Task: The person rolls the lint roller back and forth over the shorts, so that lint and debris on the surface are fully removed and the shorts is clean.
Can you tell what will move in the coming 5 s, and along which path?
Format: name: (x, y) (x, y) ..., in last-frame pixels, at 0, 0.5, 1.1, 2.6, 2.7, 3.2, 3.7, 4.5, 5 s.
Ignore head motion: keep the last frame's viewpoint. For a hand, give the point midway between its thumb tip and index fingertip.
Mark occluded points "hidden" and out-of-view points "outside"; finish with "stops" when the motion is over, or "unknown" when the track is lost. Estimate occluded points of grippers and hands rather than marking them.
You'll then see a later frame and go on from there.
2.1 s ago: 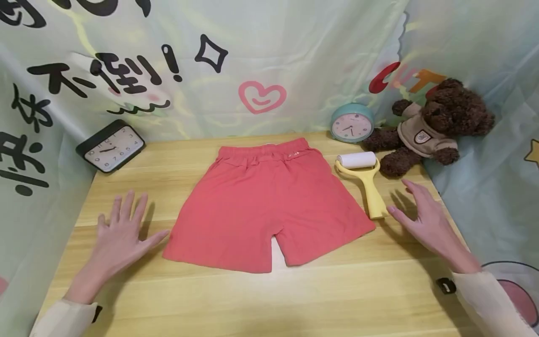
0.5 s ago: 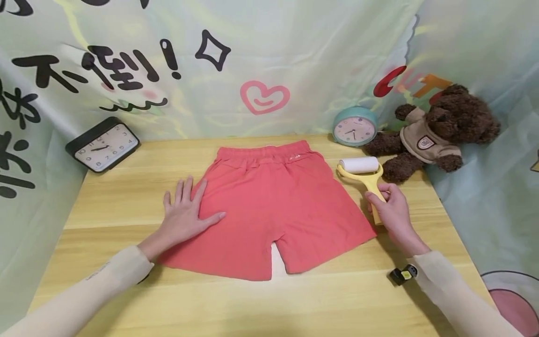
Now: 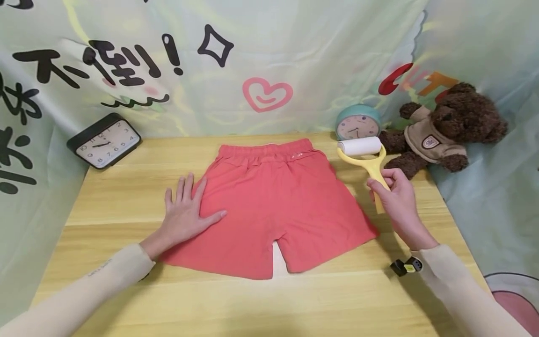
yellow lint roller with white roll: (367, 164) (333, 150) (277, 152) (237, 161) (239, 160) (250, 159) (259, 157) (294, 154) (322, 153)
right hand: (378, 177) (346, 162) (292, 160) (254, 164) (255, 163) (262, 160) (270, 157) (308, 156) (338, 156)

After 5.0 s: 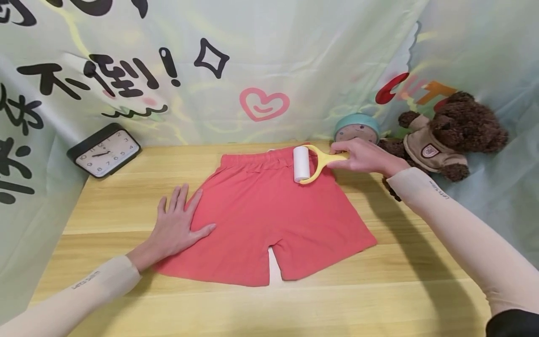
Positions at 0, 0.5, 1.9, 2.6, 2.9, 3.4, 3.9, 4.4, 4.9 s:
yellow lint roller with white roll: (320, 161) (335, 161) (371, 169) (320, 182) (293, 184) (241, 193) (217, 194) (215, 195) (223, 195)
left hand: (210, 208) (210, 208) (208, 210) (197, 228) (195, 234) unknown
right hand: (336, 164) (353, 166) (389, 180) (339, 191) (311, 194) (261, 199) (234, 199) (233, 201) (242, 200)

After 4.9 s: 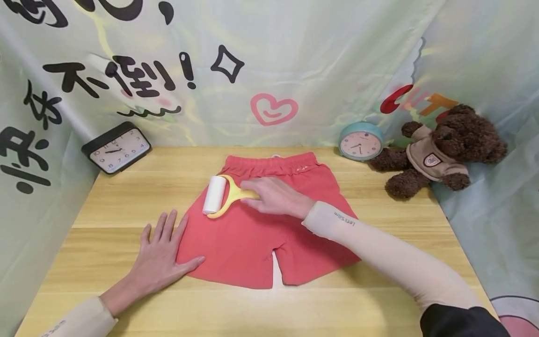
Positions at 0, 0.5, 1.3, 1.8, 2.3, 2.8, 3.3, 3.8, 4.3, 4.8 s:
yellow lint roller with white roll: (232, 195) (244, 194) (266, 193) (282, 192) (295, 191) (311, 190) (331, 189) (347, 190) (359, 189) (379, 191)
right hand: (250, 200) (263, 200) (283, 199) (297, 196) (310, 195) (327, 193) (347, 193) (363, 195) (377, 194) (399, 195)

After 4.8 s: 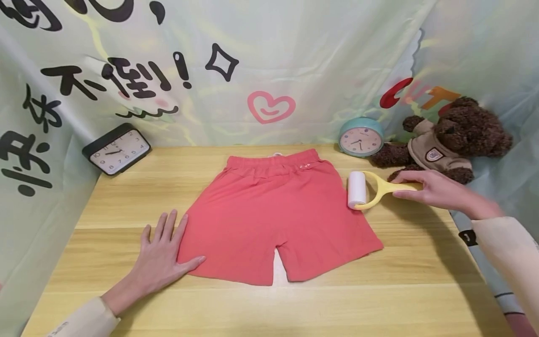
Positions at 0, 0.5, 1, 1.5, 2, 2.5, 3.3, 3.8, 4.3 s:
yellow lint roller with white roll: (380, 188) (401, 184) (378, 178) (324, 186) (268, 197) (227, 206) (213, 213) (216, 213) (231, 215)
right hand: (399, 192) (421, 191) (397, 189) (341, 197) (285, 207) (244, 213) (229, 219) (236, 221) (249, 223)

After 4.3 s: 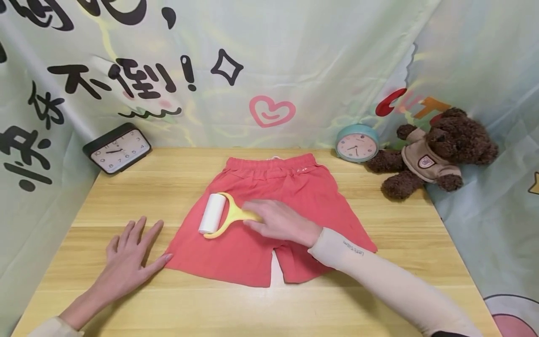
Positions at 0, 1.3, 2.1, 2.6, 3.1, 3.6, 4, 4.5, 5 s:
yellow lint roller with white roll: (232, 214) (237, 214) (265, 215) (285, 214) (302, 213) (319, 210) (332, 209) (352, 208) (372, 209)
left hand: (169, 239) (189, 237) stops
right hand: (249, 223) (256, 222) (282, 221) (301, 217) (320, 216) (336, 213) (349, 212) (367, 211) (389, 212)

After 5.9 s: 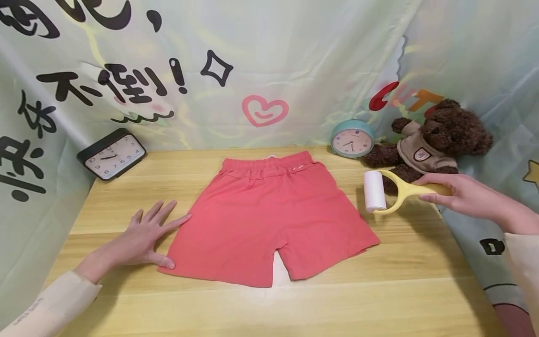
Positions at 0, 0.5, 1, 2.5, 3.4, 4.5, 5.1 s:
yellow lint roller with white roll: (402, 190) (376, 197) (330, 199) (191, 254) (189, 254) (204, 257) (208, 258)
left hand: (186, 242) (170, 238) (160, 239) (156, 240) (157, 241) (169, 242) (172, 247)
right hand: (422, 194) (397, 202) (349, 210) (208, 264) (210, 266) (229, 268) (232, 268)

